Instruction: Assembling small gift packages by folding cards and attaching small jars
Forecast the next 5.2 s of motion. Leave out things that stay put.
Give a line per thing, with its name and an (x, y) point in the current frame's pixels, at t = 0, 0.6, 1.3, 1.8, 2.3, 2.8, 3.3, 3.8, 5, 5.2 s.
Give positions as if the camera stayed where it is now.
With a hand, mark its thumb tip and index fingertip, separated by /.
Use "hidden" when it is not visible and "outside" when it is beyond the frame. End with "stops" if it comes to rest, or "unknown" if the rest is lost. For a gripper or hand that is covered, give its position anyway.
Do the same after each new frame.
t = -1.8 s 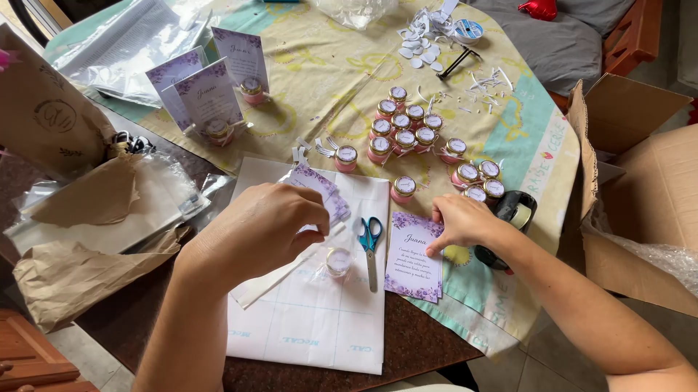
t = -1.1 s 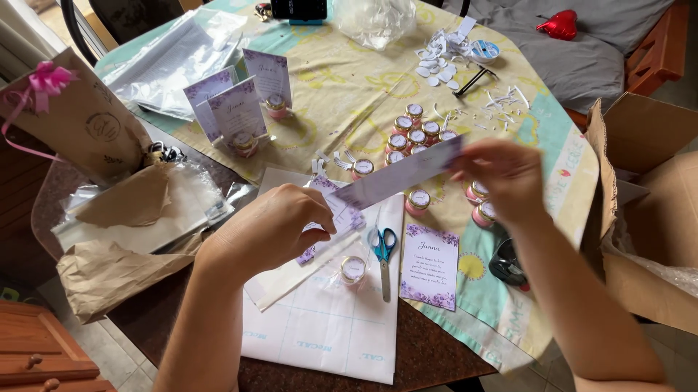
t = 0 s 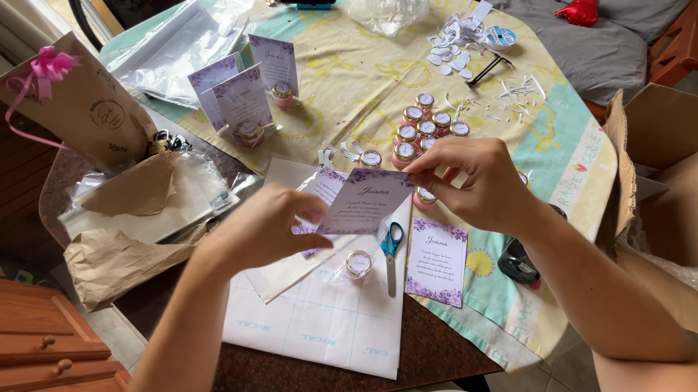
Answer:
purple floral card: (369, 201) (350, 238) (365, 224) (358, 222) (354, 229) (345, 226) (328, 218) (307, 209) (343, 217) (334, 224)
small pink jar with gold lid: (358, 267) (358, 267) (358, 267) (341, 259) (339, 261) (332, 262) (318, 258) (326, 253) (329, 259) (328, 259)
clear cellophane bag: (351, 246) (351, 250) (352, 245) (347, 242) (346, 244) (338, 245) (325, 239) (327, 234) (336, 243) (332, 245)
left hand: (329, 246)/(322, 221) (335, 235)/(340, 227) (345, 240)/(344, 206) (334, 224)/(341, 214) (324, 224)/(328, 217) (307, 227)/(313, 220) (293, 222)/(296, 214) (268, 217)/(267, 212) (311, 218)/(315, 210) (314, 217)/(317, 211)
right hand: (412, 172)/(407, 174) (392, 222)/(388, 231) (400, 208)/(395, 211) (391, 205)/(390, 207) (350, 265)/(367, 258) (349, 264)/(357, 263) (345, 269)/(353, 256) (358, 250)/(363, 249) (353, 210)/(350, 178) (358, 207)/(351, 210)

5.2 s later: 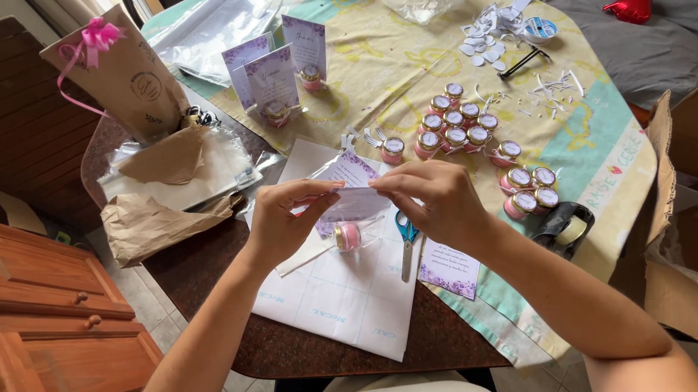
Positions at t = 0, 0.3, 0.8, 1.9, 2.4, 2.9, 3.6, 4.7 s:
purple floral card: (356, 203) (364, 194) (365, 207) (390, 186) (393, 195) (398, 175) (444, 166) (405, 263)
small pink jar with gold lid: (347, 236) (347, 234) (352, 238) (361, 227) (356, 231) (344, 220) (334, 212) (338, 200)
clear cellophane bag: (352, 222) (355, 219) (358, 224) (370, 211) (370, 216) (350, 206) (349, 192) (350, 187)
left hand: (336, 195)/(339, 189) (329, 193)/(339, 188) (341, 208)/(349, 181) (339, 231)/(336, 203) (360, 250)/(342, 190) (355, 242)/(350, 216) (340, 233)/(344, 214) (346, 218)/(344, 200)
right hand: (380, 187)/(373, 189) (384, 176)/(377, 176) (376, 187)/(373, 186) (422, 172)/(420, 170) (406, 189)/(407, 187) (418, 156)/(423, 149) (483, 150)/(488, 133) (427, 184)/(449, 169)

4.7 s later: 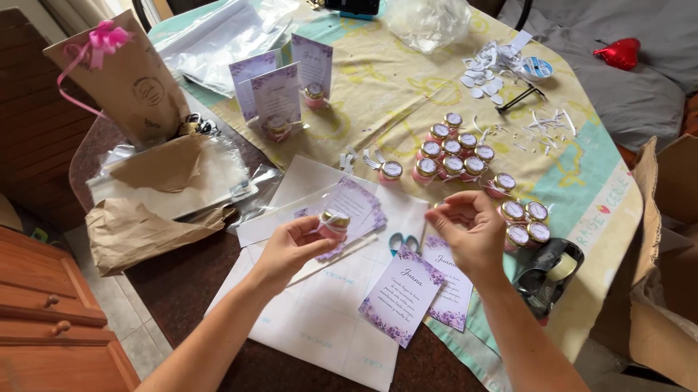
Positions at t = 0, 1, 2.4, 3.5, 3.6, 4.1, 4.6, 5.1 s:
small pink jar with gold lid: (334, 224) (380, 254) (374, 234) (372, 228) (370, 230) (365, 224) (377, 234) (364, 266)
clear cellophane bag: (347, 212) (391, 251) (397, 234) (397, 231) (398, 230) (399, 206) (372, 204) (356, 240)
left hand: (341, 244)/(340, 225) (379, 278)/(381, 251) (372, 246)/(376, 220) (374, 251)/(371, 217) (374, 250)/(371, 217) (372, 247)/(363, 211) (363, 252)/(364, 205) (338, 254)/(345, 200)
right hand: (423, 216)/(446, 202) (384, 265)/(385, 242) (399, 263)/(418, 196) (388, 248)/(387, 235) (384, 252)/(382, 241) (435, 217)/(421, 192) (394, 199)/(391, 204) (371, 239)/(372, 242)

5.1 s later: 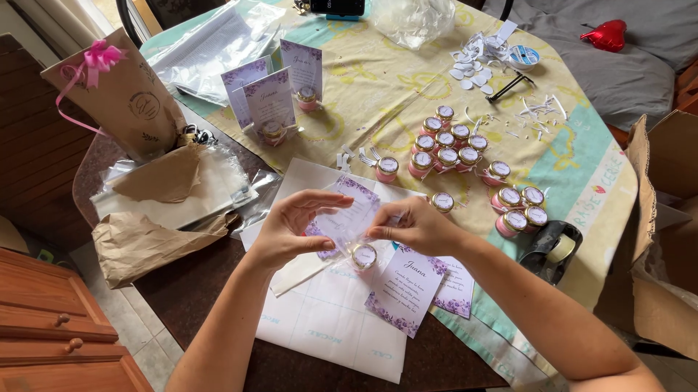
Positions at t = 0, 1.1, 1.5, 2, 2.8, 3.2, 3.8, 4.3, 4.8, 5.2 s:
purple floral card: (406, 290) (406, 290) (406, 290) (406, 290) (406, 290) (406, 290) (406, 288) (435, 187) (380, 198) (356, 223)
clear cellophane bag: (354, 234) (367, 243) (366, 238) (363, 233) (362, 238) (365, 236) (357, 233) stops
left hand: (337, 248)/(341, 196) (355, 267)/(359, 230) (333, 228)/(340, 209) (333, 227)/(341, 215) (341, 229)/(332, 229) (358, 227)/(351, 233) (334, 216)/(342, 205) (322, 215)/(354, 203) (315, 218)/(353, 210) (318, 224)/(354, 211)
right hand: (369, 232)/(371, 235) (380, 263)/(383, 244) (392, 233)/(388, 215) (393, 212)/(391, 215) (374, 247)/(379, 221) (376, 237)/(380, 238) (422, 276)/(428, 252) (503, 172)/(516, 159) (432, 179)/(425, 173) (380, 208)/(377, 205)

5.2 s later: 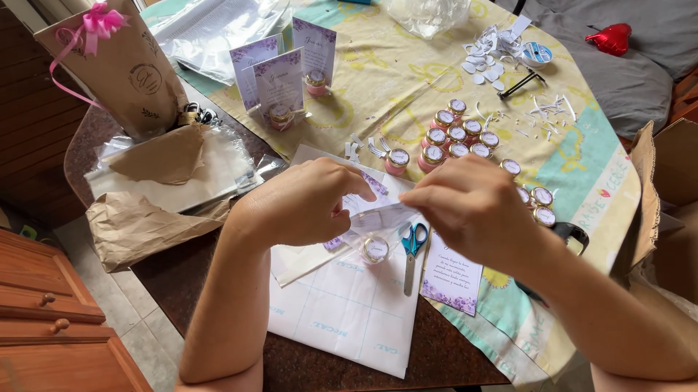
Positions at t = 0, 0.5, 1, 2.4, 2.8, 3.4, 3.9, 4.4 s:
purple floral card: (382, 217) (376, 228) (381, 225) (368, 218) (374, 221) (383, 220) (376, 218) (377, 225)
left hand: (336, 216)/(372, 204) (349, 211)/(366, 203) (338, 182)/(365, 169) (343, 276)/(361, 217) (352, 216)/(370, 204) (367, 220)/(379, 221) (355, 214)/(369, 219) (355, 210)/(368, 216)
right hand: (407, 202)/(404, 199) (406, 222)/(399, 223) (407, 223)/(406, 205) (389, 228)/(397, 198) (398, 218)/(401, 218) (399, 222)/(406, 203) (416, 211)/(404, 209) (405, 224)/(396, 220)

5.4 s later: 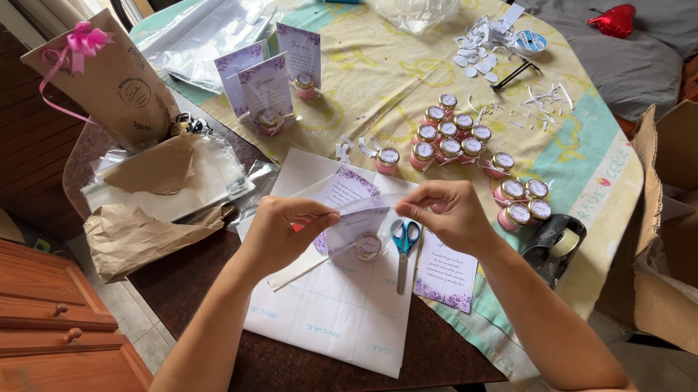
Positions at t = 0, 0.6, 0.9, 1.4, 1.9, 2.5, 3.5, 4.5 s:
blue-handled scissors: (404, 250) (404, 250) (404, 250) (404, 250) (404, 258) (632, 345) (560, 335) (579, 349)
left hand: (331, 218)/(338, 215) (291, 200)/(291, 195) (456, 295)/(466, 292) (494, 358)/(489, 360) (504, 361)/(488, 360) (509, 291)/(506, 294) (503, 307)/(505, 315) (339, 226)/(349, 214)
right hand: (398, 209)/(399, 209) (513, 197)/(509, 174) (597, 284)/(598, 278) (546, 269)/(546, 267) (409, 239)/(403, 241) (637, 356)/(613, 354) (571, 356)/(587, 364) (378, 215)/(374, 196)

